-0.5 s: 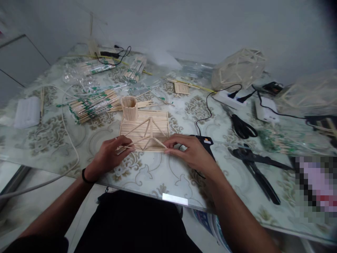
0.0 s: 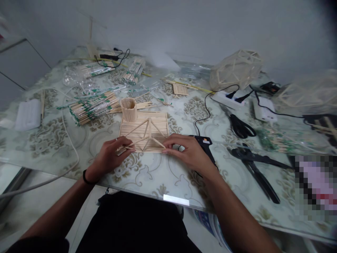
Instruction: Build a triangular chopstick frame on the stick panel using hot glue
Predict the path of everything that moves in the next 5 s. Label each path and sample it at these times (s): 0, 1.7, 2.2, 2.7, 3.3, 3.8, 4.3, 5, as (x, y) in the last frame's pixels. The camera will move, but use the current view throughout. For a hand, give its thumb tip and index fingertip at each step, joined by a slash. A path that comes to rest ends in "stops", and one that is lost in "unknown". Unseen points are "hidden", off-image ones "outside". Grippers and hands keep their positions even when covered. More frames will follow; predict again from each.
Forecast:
black cutting pliers: (254, 167) (254, 167) (257, 168) (302, 195) (171, 160) (167, 157) (167, 156) (186, 185)
short wooden chopstick piece: (158, 143) (155, 151) (155, 150) (155, 153) (155, 156) (150, 155) (148, 154) (130, 161)
left hand: (134, 149)/(131, 148) (155, 156)/(157, 152) (153, 154)/(155, 150) (151, 156)/(156, 152) (144, 154)/(152, 158) (144, 154)/(150, 159) (143, 154)/(148, 162) (133, 160)/(135, 161)
right hand: (161, 150)/(162, 150) (246, 124)/(246, 125) (258, 177)/(268, 164) (283, 202)/(283, 187) (181, 163)/(176, 151) (177, 159)/(173, 152) (170, 150)/(174, 158) (195, 187)/(188, 171)

